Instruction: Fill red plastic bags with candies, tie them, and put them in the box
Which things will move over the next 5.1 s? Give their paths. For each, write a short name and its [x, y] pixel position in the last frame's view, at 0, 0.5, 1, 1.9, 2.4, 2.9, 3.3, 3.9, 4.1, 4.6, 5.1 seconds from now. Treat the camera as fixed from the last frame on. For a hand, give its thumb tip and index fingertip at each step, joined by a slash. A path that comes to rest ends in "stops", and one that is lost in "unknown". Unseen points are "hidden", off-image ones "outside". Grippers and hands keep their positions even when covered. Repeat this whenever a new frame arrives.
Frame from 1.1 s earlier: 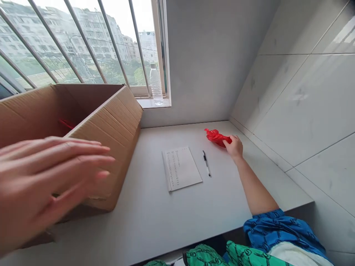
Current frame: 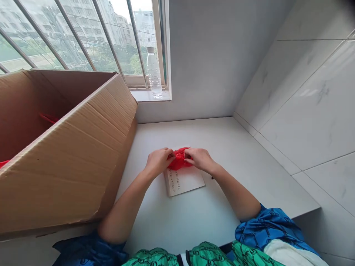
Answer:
red plastic bag: [179, 158] [182, 161] [178, 155] [170, 158] [175, 154] [173, 156] [177, 158] [178, 154] [178, 155] [178, 162] [178, 162]
red candy packet with white ends: hidden hidden hidden hidden [180, 155] [180, 155] [180, 155] [176, 161] [175, 162] [174, 155] [180, 152]
left hand: [171, 156]/[172, 160] [176, 156]/[178, 149] [157, 144]/[163, 134] [173, 162]/[172, 170] [168, 161]/[160, 153] [170, 171]/[165, 152] [171, 168]/[168, 153] [167, 163]/[170, 155] [166, 165]/[169, 159] [173, 158]/[171, 148] [168, 148]/[167, 150]
right hand: [188, 159]/[188, 160] [188, 156]/[188, 148] [205, 139]/[206, 132] [183, 157]/[182, 163] [193, 165]/[190, 147] [176, 158]/[180, 154] [188, 166]/[193, 157] [178, 158]/[179, 159] [172, 169]/[172, 163] [178, 160]/[176, 156] [179, 159]/[179, 154]

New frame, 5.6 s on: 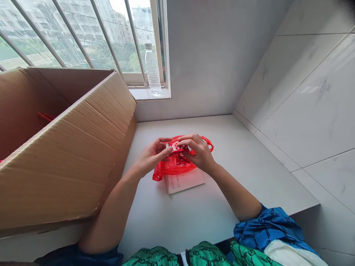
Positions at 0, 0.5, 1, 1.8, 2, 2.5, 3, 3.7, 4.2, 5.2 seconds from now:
red candy packet with white ends: [176, 147] [178, 151] [179, 141] [177, 148] [181, 155] [175, 163] stops
dark red patterned candy packet: hidden hidden hidden hidden hidden [184, 153] [178, 148] stops
left hand: [172, 146]/[172, 141] [174, 149]/[173, 148] [173, 147]/[172, 138] [171, 148]/[173, 152] [167, 150]/[168, 151] [162, 156]/[165, 155] [170, 150]/[170, 146] [168, 152]/[172, 154] [173, 145]/[169, 150] [175, 145]/[172, 152]
right hand: [183, 149]/[178, 146] [179, 149]/[176, 149] [179, 148]/[178, 143] [179, 148]/[181, 149] [182, 153]/[186, 154] [185, 156]/[185, 152] [186, 148]/[181, 144] [181, 147]/[176, 145] [185, 142]/[182, 147] [183, 144]/[188, 154]

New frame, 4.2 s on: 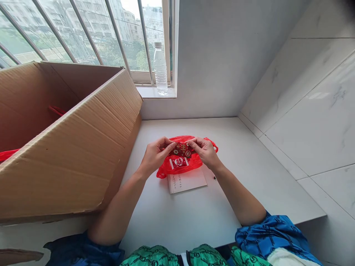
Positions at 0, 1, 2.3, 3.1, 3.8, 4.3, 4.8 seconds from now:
red plastic bag: [181, 159] [181, 159] [181, 157] [180, 159] [179, 156] [183, 154] [188, 162]
left hand: [178, 144]/[174, 149] [180, 145]/[177, 151] [170, 150]/[173, 151] [179, 154]/[179, 146] [165, 148]/[158, 156] [155, 148]/[152, 150] [160, 117]/[152, 101]
right hand: [190, 142]/[187, 147] [189, 144]/[192, 154] [190, 152]/[189, 145] [183, 148]/[180, 150] [196, 143]/[198, 141] [213, 134]/[215, 137] [224, 124]/[222, 112]

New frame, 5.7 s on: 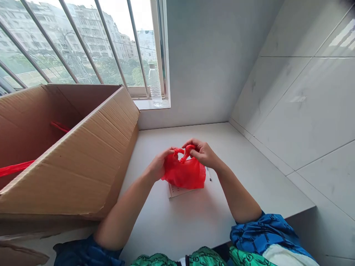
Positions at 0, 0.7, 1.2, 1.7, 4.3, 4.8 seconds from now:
red plastic bag: [184, 171] [175, 168] [176, 173] [175, 176] hidden outside
left hand: [176, 151]/[179, 152] [154, 146]/[150, 143] [170, 170]/[165, 157] [173, 170]/[171, 158] unknown
right hand: [188, 150]/[183, 149] [202, 175]/[207, 180] [187, 180]/[186, 152] [171, 179]/[172, 158] unknown

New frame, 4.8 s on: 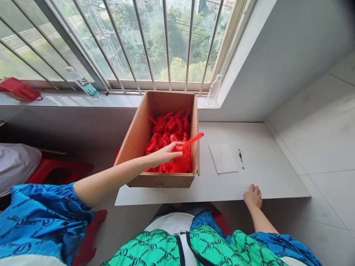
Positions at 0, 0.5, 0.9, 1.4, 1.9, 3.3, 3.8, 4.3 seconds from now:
left hand: [182, 153]/[185, 145] [187, 170]/[187, 160] [179, 157]/[184, 150] outside unknown
right hand: [250, 192]/[252, 185] [246, 189]/[250, 184] [233, 192]/[237, 186] outside outside unknown

